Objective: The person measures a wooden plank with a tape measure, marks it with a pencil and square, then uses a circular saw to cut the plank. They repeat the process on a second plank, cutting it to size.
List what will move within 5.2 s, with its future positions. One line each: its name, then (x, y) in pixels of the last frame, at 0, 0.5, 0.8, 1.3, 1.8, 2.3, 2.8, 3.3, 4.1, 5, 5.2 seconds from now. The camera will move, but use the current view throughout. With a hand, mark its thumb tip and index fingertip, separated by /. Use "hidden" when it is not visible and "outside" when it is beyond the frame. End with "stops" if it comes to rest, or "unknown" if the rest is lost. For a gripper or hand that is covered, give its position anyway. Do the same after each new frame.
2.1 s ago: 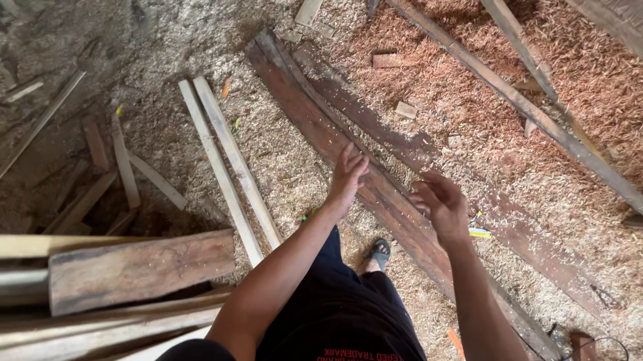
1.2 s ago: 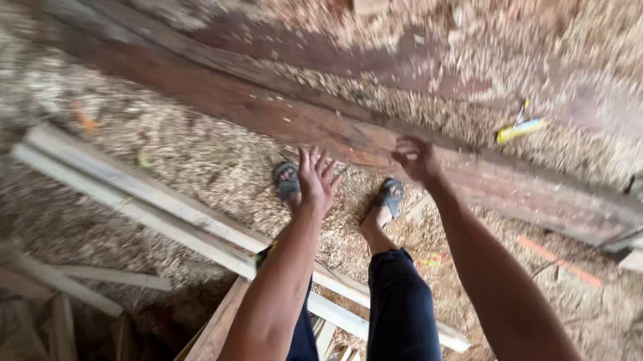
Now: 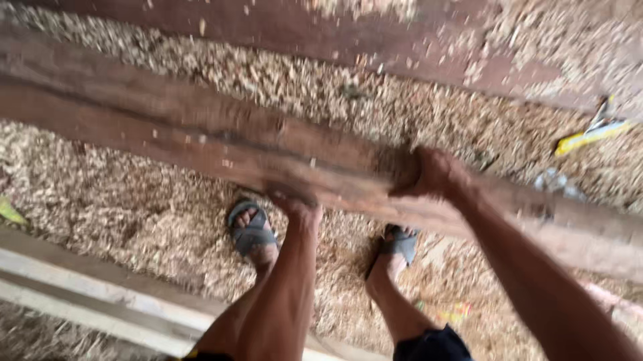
long dark brown wooden plank: (327, 168) (312, 273) outside outside outside outside (196, 249) outside outside outside outside
left hand: (261, 183)/(275, 177) (237, 250)/(265, 213) outside/(266, 310) unknown
right hand: (398, 180)/(410, 163) (408, 345)/(417, 277) outside unknown

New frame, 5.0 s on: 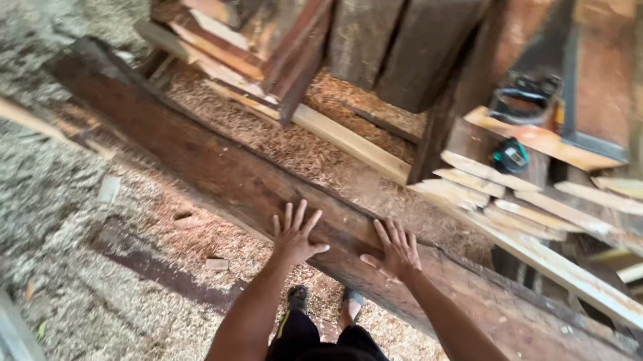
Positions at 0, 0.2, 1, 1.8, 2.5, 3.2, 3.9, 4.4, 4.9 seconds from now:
long dark brown wooden plank: (321, 229) (315, 230) (316, 214) (316, 214) (426, 272) (471, 300) (436, 275) (406, 265) (374, 248)
left hand: (329, 250)/(319, 211) (327, 247)/(318, 209) (402, 310)/(417, 275) outside/(510, 324) outside/(568, 317) outside/(573, 315) outside/(581, 294) outside/(596, 313) outside/(588, 320)
right hand: (361, 256)/(379, 220) (367, 256)/(386, 223) (438, 330)/(473, 317) outside outside outside outside outside unknown

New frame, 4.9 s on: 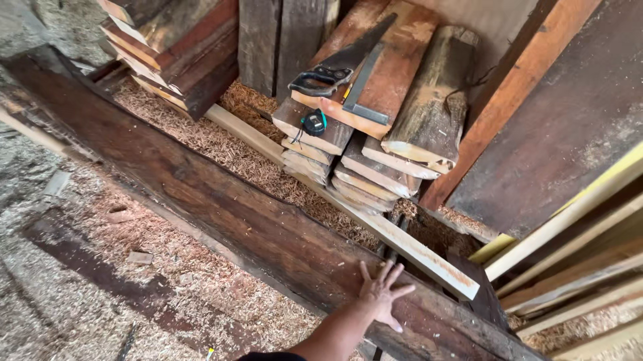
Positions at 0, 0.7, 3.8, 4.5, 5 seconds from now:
left hand: (401, 337)/(415, 283) (340, 310)/(339, 261) (315, 320)/(329, 275) (315, 320)/(326, 277) (311, 315)/(323, 274)

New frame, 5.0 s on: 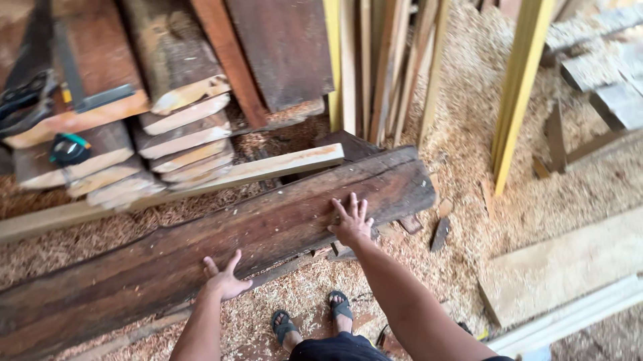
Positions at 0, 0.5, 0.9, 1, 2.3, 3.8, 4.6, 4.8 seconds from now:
green circular saw: hidden (446, 340) (446, 340) (446, 340) (446, 340) (473, 295) (431, 226) (427, 232)
left hand: (256, 282)/(236, 248) (254, 283)/(231, 251) (250, 262)/(230, 249) (262, 257)/(246, 241) (439, 328)/(436, 310) (416, 217)/(411, 196) (370, 197)/(356, 174) (368, 199)/(354, 177)
right hand: (328, 227)/(334, 197) (325, 229)/(330, 199) (324, 229)/(330, 199) (326, 229)/(332, 202) (442, 353)/(435, 356) (486, 290)/(464, 299) (434, 229)/(419, 238) (437, 244)/(423, 249)

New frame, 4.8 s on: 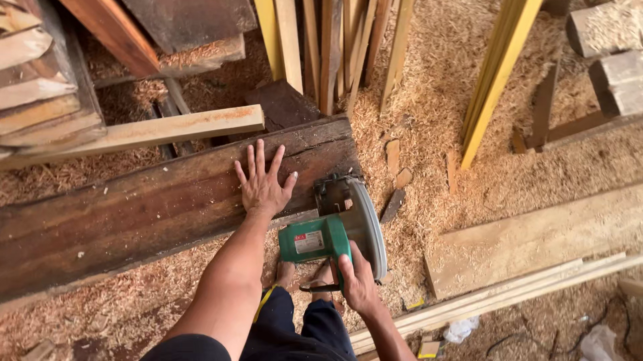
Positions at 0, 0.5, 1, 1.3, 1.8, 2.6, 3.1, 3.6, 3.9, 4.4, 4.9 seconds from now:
green circular saw: (337, 236) (338, 236) (339, 238) (338, 236) (337, 227) (335, 218) (333, 210) (333, 204) (332, 201) (330, 194) (327, 184)
left hand: (295, 174)/(280, 146) (304, 157)/(281, 128) (304, 155)/(282, 129) (301, 157)/(279, 128) (301, 157)/(279, 128) (300, 157)/(279, 128) (299, 157)/(279, 130) (295, 158)/(278, 130) (295, 150)/(280, 127) (296, 143)/(279, 127) (291, 133)/(282, 132)
right hand: (344, 251)/(335, 249) (346, 252)/(338, 259) (345, 260)/(338, 264) (337, 258)/(335, 263) (335, 249)/(331, 250) (331, 236)/(328, 241) (332, 229)/(327, 236) (329, 220)/(325, 226) (326, 215)/(322, 223) (324, 208)/(320, 217) (323, 196)/(318, 207)

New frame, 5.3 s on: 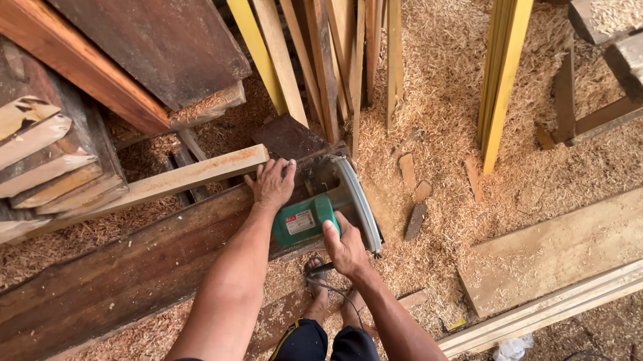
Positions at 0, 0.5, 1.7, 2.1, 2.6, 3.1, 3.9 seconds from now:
green circular saw: (327, 208) (324, 199) (315, 175) (316, 173) (314, 170) (310, 160) (304, 147)
left hand: (292, 163)/(288, 167) (288, 158)/(287, 167) (277, 141)/(290, 165) (254, 179)/(252, 170) (270, 196)/(250, 182) stops
right hand: (327, 221)/(325, 231) (324, 209)/(323, 221) (316, 175)/(312, 185) (316, 177)/(313, 181) (301, 184)/(311, 178) (309, 185)/(307, 167) (302, 167)/(301, 153)

